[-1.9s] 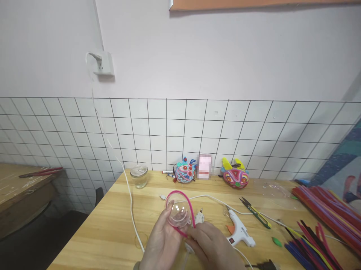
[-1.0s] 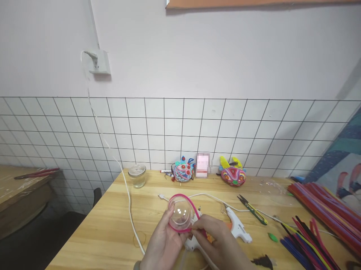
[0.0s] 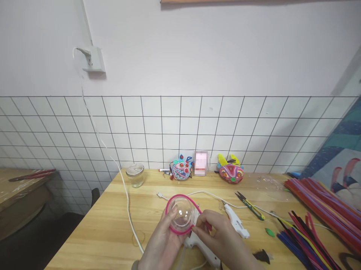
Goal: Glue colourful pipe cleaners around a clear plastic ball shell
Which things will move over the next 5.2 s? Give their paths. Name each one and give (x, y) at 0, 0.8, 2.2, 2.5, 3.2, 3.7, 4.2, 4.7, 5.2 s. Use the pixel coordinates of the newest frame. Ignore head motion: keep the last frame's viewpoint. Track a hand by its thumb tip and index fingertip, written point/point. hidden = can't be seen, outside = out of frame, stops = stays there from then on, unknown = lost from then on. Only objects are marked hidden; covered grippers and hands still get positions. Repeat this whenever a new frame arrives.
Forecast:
clear plastic ball shell: (182, 214) (181, 214) (178, 210) (178, 209) (178, 209) (178, 209) (177, 209) (176, 207) (171, 204)
pink pipe cleaner: (176, 196) (175, 194) (172, 193) (172, 192) (172, 191) (172, 193) (171, 193) (168, 191) (154, 212)
left hand: (179, 208)/(181, 200) (177, 207)/(176, 196) (182, 213)/(168, 196) (183, 212)/(168, 197) (182, 213)/(167, 194) (185, 213)/(170, 198) (184, 212)/(168, 197) (178, 207)/(163, 192) (165, 200)/(167, 194)
right hand: (196, 226)/(200, 236) (197, 224)/(197, 210) (193, 218)/(200, 207) (192, 219)/(200, 207) (192, 219)/(200, 208) (192, 218)/(199, 208) (192, 218)/(204, 224) (193, 216)/(203, 228) (193, 221)/(192, 214)

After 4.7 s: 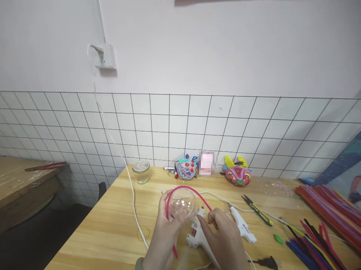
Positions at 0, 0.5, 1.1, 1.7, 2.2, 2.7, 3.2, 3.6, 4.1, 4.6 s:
clear plastic ball shell: (183, 205) (178, 202) (184, 216) (183, 232) (163, 196) (175, 205) (187, 213) (189, 216) (187, 211) (183, 215)
pink pipe cleaner: (175, 189) (161, 208) (159, 209) (175, 211) (188, 213) (208, 245) (218, 244) (227, 260) outside (209, 231)
left hand: (186, 205)/(170, 189) (172, 198)/(173, 191) (194, 215)/(191, 207) (185, 264)/(190, 219) (155, 192)/(164, 186) (163, 198)/(175, 191) (182, 223)/(181, 190) (186, 234)/(185, 196) (192, 230)/(181, 197) (189, 213)/(181, 197)
right hand: (200, 215)/(210, 229) (200, 220)/(199, 213) (184, 202)/(172, 208) unknown

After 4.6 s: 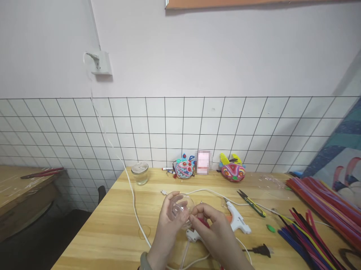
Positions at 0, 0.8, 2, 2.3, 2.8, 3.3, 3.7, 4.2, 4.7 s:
clear plastic ball shell: (181, 210) (172, 206) (175, 209) (176, 210) (180, 210) (184, 207) stops
pink pipe cleaner: (205, 223) (185, 214) (197, 225) (178, 220) (178, 215) (202, 223) (203, 223) (208, 246) (205, 244)
left hand: (186, 207)/(179, 194) (173, 197)/(166, 191) (170, 202)/(166, 192) (168, 202)/(167, 193) (166, 196)/(176, 191) (178, 201)/(178, 189) stops
right hand: (190, 215)/(190, 220) (189, 214)/(188, 223) (185, 219)/(188, 229) (183, 218)/(193, 226) (184, 216)/(183, 192) (187, 213)/(189, 193) (188, 213)/(190, 192) stops

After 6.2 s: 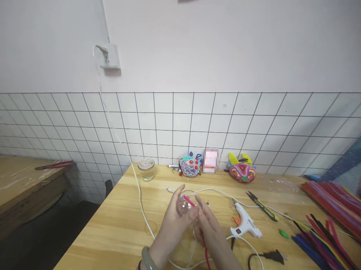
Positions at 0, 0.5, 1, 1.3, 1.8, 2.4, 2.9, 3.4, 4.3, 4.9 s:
clear plastic ball shell: (187, 206) (152, 187) (156, 189) (157, 190) (167, 192) (172, 193) stops
pink pipe cleaner: (206, 250) (184, 224) (192, 243) (192, 243) (207, 231) (196, 242) (185, 242) stops
white hot glue gun with glue stick: (208, 205) (208, 205) (208, 205) (202, 232) (216, 206) (202, 218) (197, 221) (198, 221) stops
left hand: (194, 203)/(186, 185) (158, 179)/(149, 172) (161, 183)/(153, 174) (162, 182)/(155, 174) (174, 196)/(165, 178) (180, 201)/(166, 179) (176, 203)/(167, 179) (177, 203)/(167, 178) stops

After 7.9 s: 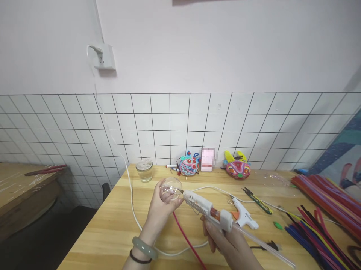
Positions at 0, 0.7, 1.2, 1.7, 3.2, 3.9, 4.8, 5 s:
clear plastic ball shell: (171, 191) (171, 191) (171, 191) (171, 191) (156, 186) (175, 192) (186, 194) (185, 194)
pink pipe cleaner: (188, 241) (188, 241) (188, 241) (188, 241) (185, 239) (217, 249) (194, 199) (194, 199)
white hot glue gun with glue stick: (208, 209) (209, 209) (209, 209) (208, 208) (206, 197) stops
left hand: (181, 196)/(166, 180) (182, 197)/(166, 180) (181, 197)/(166, 180) (181, 197)/(167, 180) (164, 189)/(150, 177) (183, 201)/(169, 177) (188, 198)/(180, 181) (189, 198)/(181, 181)
right hand: (204, 219)/(205, 234) (205, 219)/(205, 233) (205, 218)/(207, 235) (204, 218)/(204, 232) (181, 213)/(178, 207) (195, 199)/(193, 212) (198, 204)/(197, 211) (198, 204)/(196, 212)

